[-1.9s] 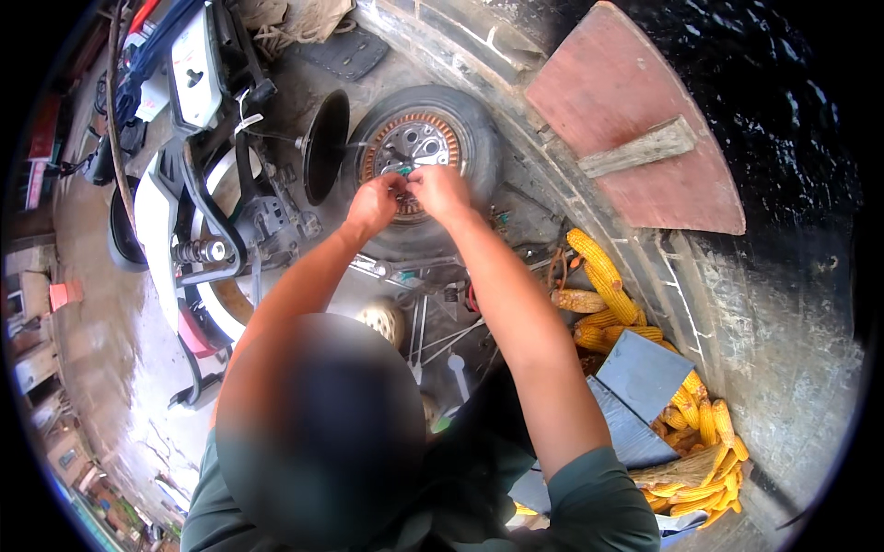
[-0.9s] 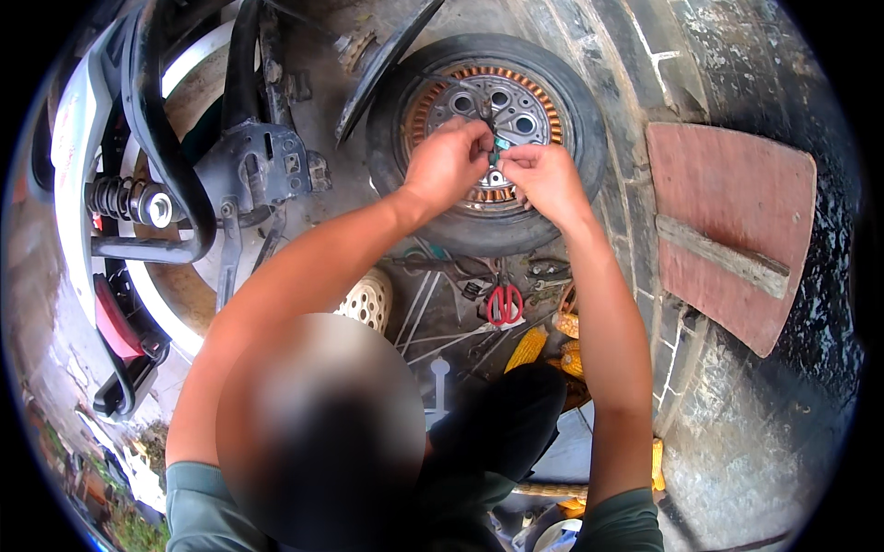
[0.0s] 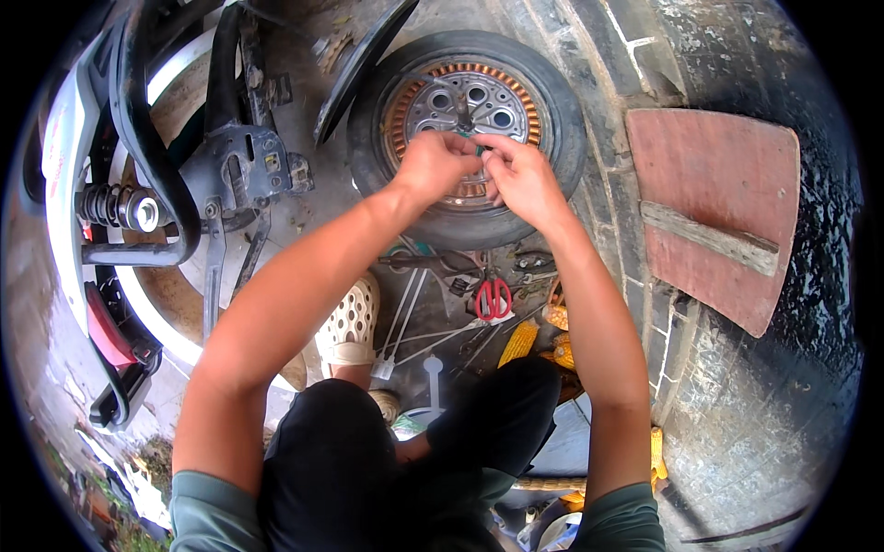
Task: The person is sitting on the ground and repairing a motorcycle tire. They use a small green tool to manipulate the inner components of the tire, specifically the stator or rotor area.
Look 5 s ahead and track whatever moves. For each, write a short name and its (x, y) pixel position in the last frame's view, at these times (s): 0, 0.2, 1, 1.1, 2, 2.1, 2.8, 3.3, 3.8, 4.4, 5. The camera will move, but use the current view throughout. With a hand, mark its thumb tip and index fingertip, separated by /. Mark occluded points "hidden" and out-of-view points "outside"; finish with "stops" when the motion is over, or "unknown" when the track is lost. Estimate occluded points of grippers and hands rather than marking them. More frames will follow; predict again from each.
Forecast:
right hand: (485, 159)/(477, 146) (491, 161)/(481, 149) (483, 162)/(485, 156) (484, 163)/(486, 158) (491, 154)/(490, 130) (489, 155)/(486, 134) (487, 154)/(484, 136) (494, 153)/(491, 134) (480, 166)/(488, 159) (488, 175)/(493, 170) (492, 158)/(493, 142)

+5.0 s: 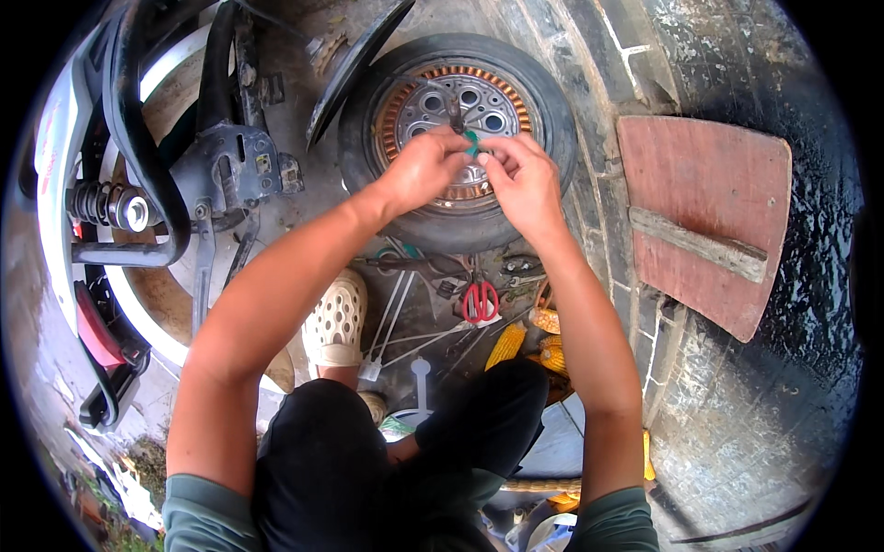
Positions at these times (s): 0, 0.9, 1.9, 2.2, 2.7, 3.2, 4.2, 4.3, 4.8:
right hand: (483, 162)/(484, 145) (488, 155)/(486, 145) (491, 158)/(491, 150) (487, 177)/(485, 165) (477, 166)/(481, 163) (479, 173)/(484, 171) (480, 159)/(480, 135) (482, 154)/(478, 134) (486, 152)/(486, 134)

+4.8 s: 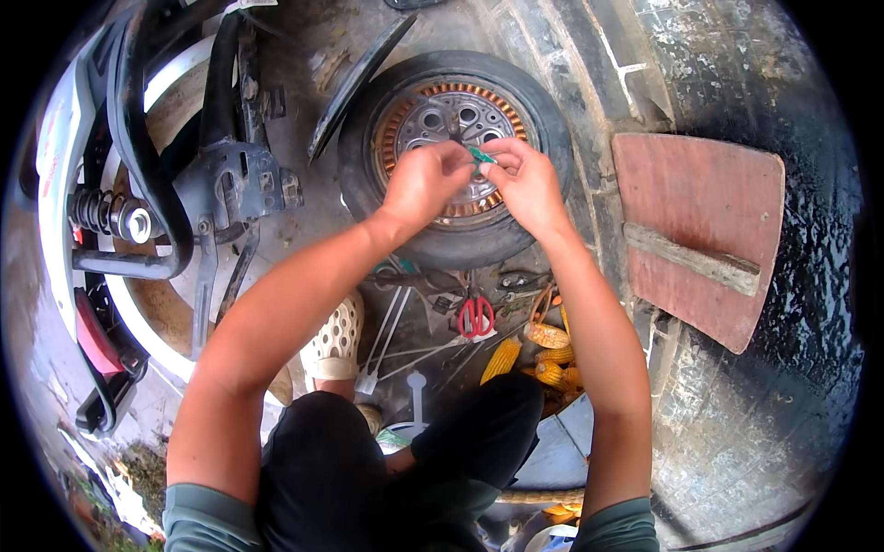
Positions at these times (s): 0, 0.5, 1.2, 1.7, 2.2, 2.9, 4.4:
right hand: (483, 169)/(483, 151) (491, 171)/(491, 157) (489, 160)/(493, 149) (485, 170)/(490, 153) (484, 176)/(484, 167) (488, 185)/(489, 181) (490, 162)/(491, 152)

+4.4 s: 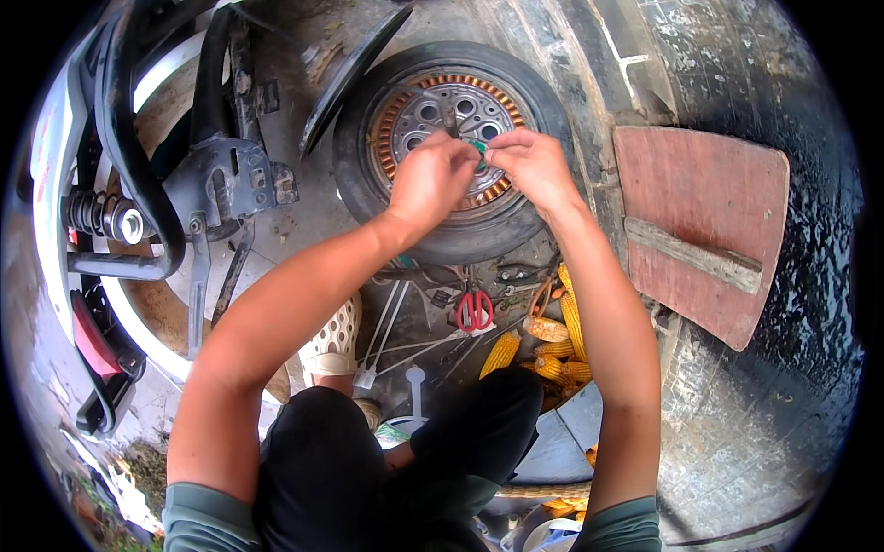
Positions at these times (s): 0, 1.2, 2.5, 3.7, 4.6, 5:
left hand: (473, 167)/(470, 156) (465, 168)/(466, 169) (465, 162)/(465, 163) (481, 172)/(481, 161) (471, 164)/(473, 158) (466, 150)/(468, 161)
right hand: (488, 154)/(489, 145) (486, 184)/(482, 167) (484, 168)/(487, 166) (493, 158)/(496, 146) (488, 164)/(488, 145) (489, 166)/(489, 146)

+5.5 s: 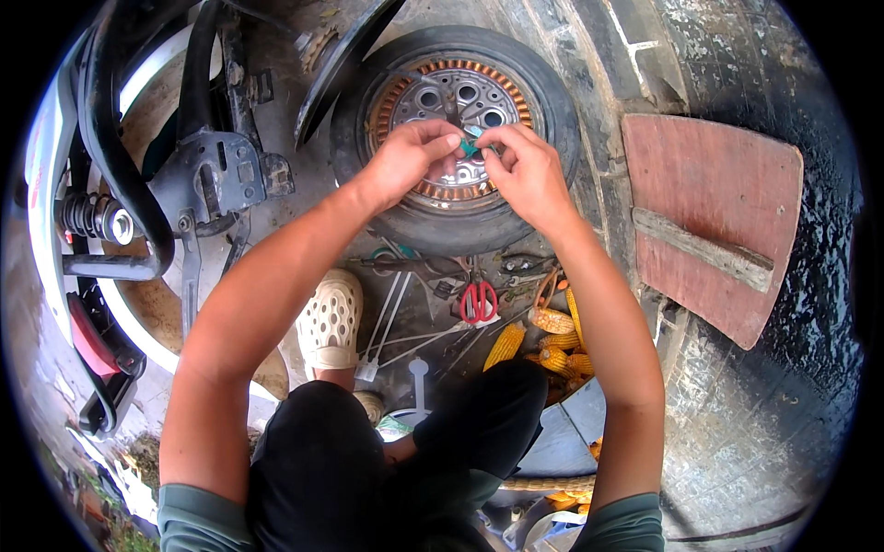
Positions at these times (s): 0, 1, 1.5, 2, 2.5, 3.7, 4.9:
left hand: (456, 138)/(466, 145) (459, 136)/(464, 148) (470, 150)/(464, 150) (463, 148)/(462, 148) (462, 156)/(457, 152) (469, 157)/(471, 155) (470, 167)/(474, 161)

